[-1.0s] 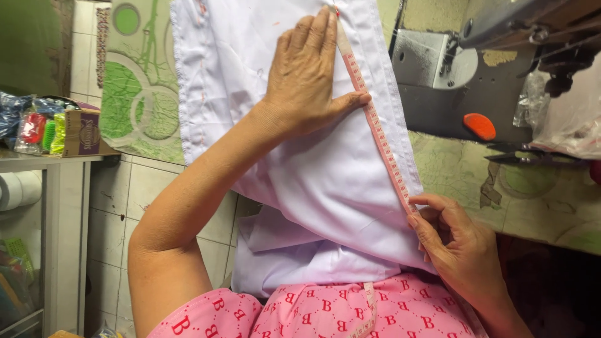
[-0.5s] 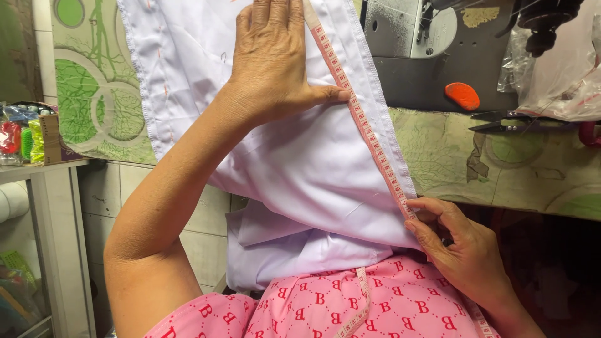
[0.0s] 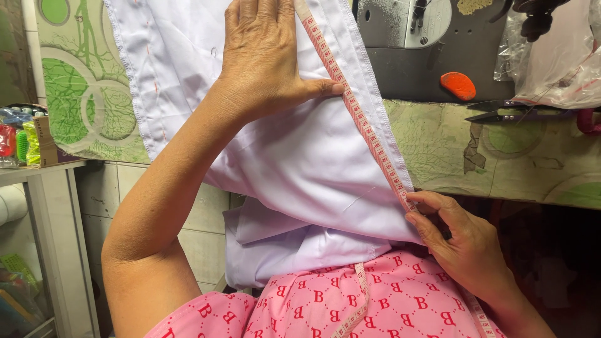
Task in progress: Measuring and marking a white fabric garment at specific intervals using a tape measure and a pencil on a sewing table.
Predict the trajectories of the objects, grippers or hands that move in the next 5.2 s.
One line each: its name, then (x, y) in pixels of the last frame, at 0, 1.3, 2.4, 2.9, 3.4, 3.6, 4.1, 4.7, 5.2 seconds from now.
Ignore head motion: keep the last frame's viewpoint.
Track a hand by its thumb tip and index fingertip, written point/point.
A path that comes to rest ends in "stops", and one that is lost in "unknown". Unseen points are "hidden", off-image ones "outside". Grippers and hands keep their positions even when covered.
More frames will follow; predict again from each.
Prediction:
orange tailor's chalk: (458, 85) hidden (324, 40) (341, 72) (357, 102) (357, 102) (361, 116) (377, 138) (423, 79)
left hand: (348, 88)/outside (349, 91)/outside (350, 92)/outside (350, 90)/outside (349, 91)/outside (348, 92)/outside (349, 89)/(290, 1) stops
right hand: (412, 221)/(411, 198) outside (332, 35)/(324, 36) (336, 43)/(330, 42) (364, 96)/(359, 96) (364, 94)/(358, 96) (367, 109)/(362, 106) (382, 137)/(378, 134) (429, 84)/(418, 84)

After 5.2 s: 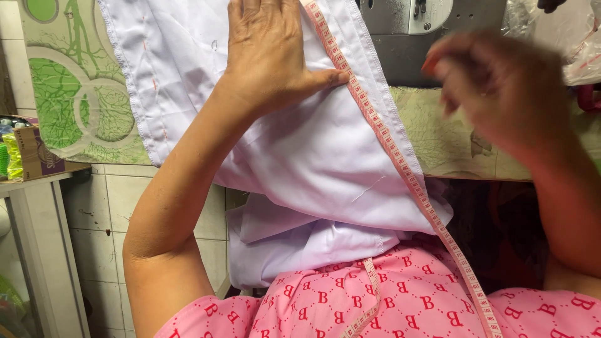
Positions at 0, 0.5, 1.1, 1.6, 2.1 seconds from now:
white fabric garment: (280, 136) (280, 136) (293, 164) (326, 199) (323, 195)
pink tape measure: (407, 174) (463, 255) stops
orange tailor's chalk: (431, 65) outside stops
left hand: (350, 79)/outside (340, 259)/(379, 249) (319, 32)/outside (399, 141)/(387, 66) (396, 144)/(385, 64)
right hand: (439, 68)/(427, 68) (453, 40)/(467, 13) (400, 182)/(389, 175) (430, 233)/(421, 230) (445, 233)/(449, 218)

